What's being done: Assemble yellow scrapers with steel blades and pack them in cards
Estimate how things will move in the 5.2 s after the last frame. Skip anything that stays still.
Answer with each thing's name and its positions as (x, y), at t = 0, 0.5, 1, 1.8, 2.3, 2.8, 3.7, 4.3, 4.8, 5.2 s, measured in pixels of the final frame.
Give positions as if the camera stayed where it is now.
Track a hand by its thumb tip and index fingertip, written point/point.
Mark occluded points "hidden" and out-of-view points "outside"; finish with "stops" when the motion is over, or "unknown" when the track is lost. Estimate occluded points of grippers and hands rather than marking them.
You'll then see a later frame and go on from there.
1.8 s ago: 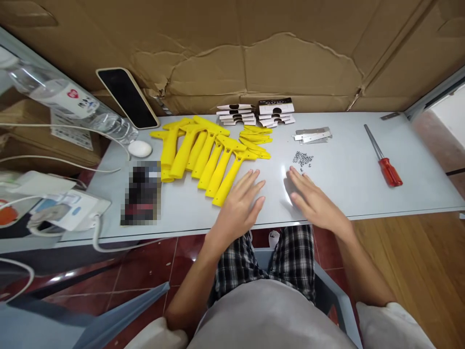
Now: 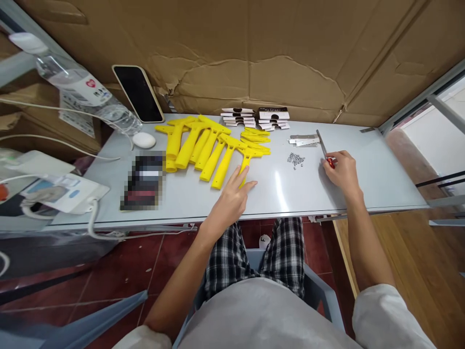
yellow scraper handle: (244, 167) (265, 182) (268, 184) stops
steel blade: hidden hidden hidden hidden (297, 143) (281, 151) (267, 160) (265, 157) (266, 157) (267, 143)
left hand: (241, 191)/(257, 185) (262, 213)/(281, 203) (268, 201)/(272, 195) (247, 184)/(251, 184) (253, 187)/(254, 187) (254, 166)/(258, 162) (253, 164)/(255, 159) (252, 159)/(254, 160) (253, 158)/(253, 154) (256, 156)/(253, 157)
right hand: (325, 161)/(324, 156) (295, 182)/(294, 181) (302, 174)/(297, 171) (307, 143)/(305, 146) (306, 145)/(307, 145) (278, 154)/(280, 153) (273, 165)/(273, 159) (279, 156)/(275, 156) (275, 158)/(278, 154) (276, 154)/(278, 142)

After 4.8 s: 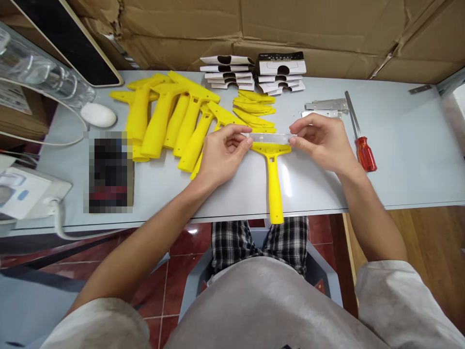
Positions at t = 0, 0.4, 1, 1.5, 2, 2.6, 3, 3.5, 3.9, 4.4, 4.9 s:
yellow scraper handle: (274, 178) (274, 178) (274, 178) (274, 178) (274, 178) (274, 178) (281, 181) (286, 179) stops
steel blade: (270, 139) (272, 117) (276, 133) (273, 142) (271, 138) (268, 145) (271, 149) (272, 146) stops
left hand: (253, 140)/(252, 133) (256, 137)/(251, 138) (272, 126)/(267, 110) (262, 144)/(262, 140) (253, 140)/(255, 135) (249, 145)/(256, 145) (254, 152)/(259, 151) stops
right hand: (284, 143)/(288, 133) (286, 137)/(289, 115) (272, 145)/(276, 144) (274, 142)/(272, 139) (282, 144)/(279, 134) (282, 150)/(279, 149) (287, 152)/(283, 151) (287, 150)/(281, 149) (287, 149)/(282, 146) stops

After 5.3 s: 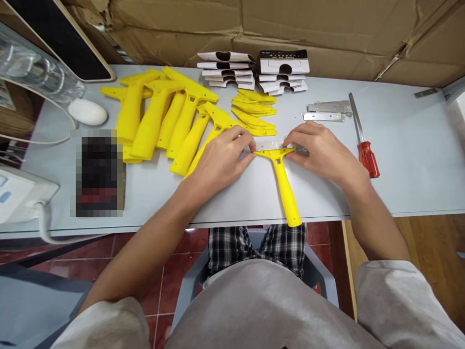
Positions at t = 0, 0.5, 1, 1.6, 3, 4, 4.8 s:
yellow scraper handle: (284, 183) (284, 182) (279, 182) (271, 182) stops
left hand: (250, 153)/(254, 152) (250, 153)/(254, 140) (250, 150)/(258, 144) (250, 146)/(256, 148) (249, 148)/(257, 142) stops

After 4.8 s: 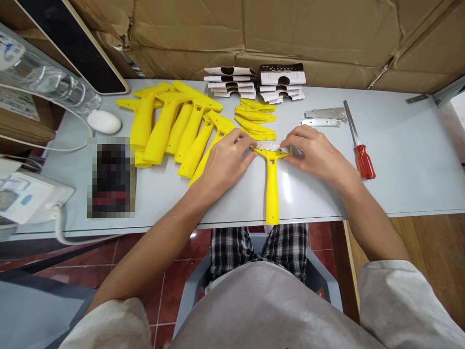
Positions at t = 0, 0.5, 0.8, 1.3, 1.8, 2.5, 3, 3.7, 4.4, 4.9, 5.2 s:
yellow blade cover plate: hidden hidden hidden hidden hidden hidden hidden hidden (253, 129) (271, 120) (268, 120)
left hand: (253, 152)/(255, 147) (251, 151)/(253, 140) (251, 151)/(254, 140) (251, 153)/(253, 144) (254, 189)/(257, 170) (254, 187)/(257, 169) (256, 187)/(256, 168) (251, 184)/(257, 168) (248, 184)/(254, 173) (271, 138)/(260, 124) (269, 135)/(263, 119)
right hand: (287, 155)/(280, 148) (287, 153)/(280, 145) (287, 153)/(280, 145) (287, 153)/(281, 144) (291, 192)/(296, 164) (297, 184)/(303, 163) (297, 170)/(302, 162) (277, 150)/(274, 140) (260, 123)/(258, 124) (267, 128)/(277, 124) (270, 126)/(274, 114)

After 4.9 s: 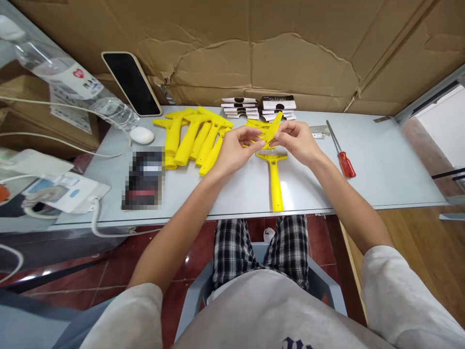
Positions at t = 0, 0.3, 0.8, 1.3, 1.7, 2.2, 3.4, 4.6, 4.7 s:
yellow blade cover plate: (272, 131) (269, 132) (268, 144) (272, 150) (272, 153) stops
left hand: (272, 143)/(263, 135) (270, 142)/(264, 132) (267, 150)/(262, 142) (261, 151)/(264, 150) (259, 152)/(263, 153) (259, 153)/(263, 155) (260, 156)/(264, 157) (259, 161)/(265, 155) (258, 167)/(263, 161)
right hand: (270, 135)/(275, 135) (271, 135)/(273, 128) (281, 147)/(277, 143) (284, 151)/(281, 153) (286, 153)/(281, 154) (285, 157)/(281, 155) (283, 158)/(278, 159) (289, 156)/(281, 149) (293, 163)/(287, 149)

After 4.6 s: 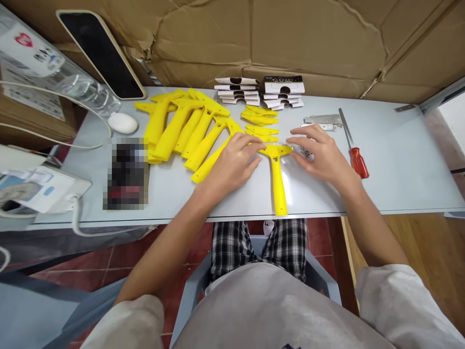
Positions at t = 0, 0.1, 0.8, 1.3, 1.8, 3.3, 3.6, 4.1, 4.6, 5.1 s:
left hand: (259, 157)/(266, 150) (258, 165)/(263, 157) (256, 181)/(259, 163) (256, 181)/(256, 162) (255, 180)/(256, 162) (255, 187)/(258, 165) (256, 186)/(258, 167) stops
right hand: (293, 153)/(285, 143) (298, 161)/(291, 144) (296, 183)/(295, 164) (295, 184)/(295, 163) (295, 184)/(296, 163) (294, 188)/(291, 171) (308, 161)/(304, 160) (306, 150)/(300, 152) (304, 149)/(304, 153) (306, 143)/(306, 149)

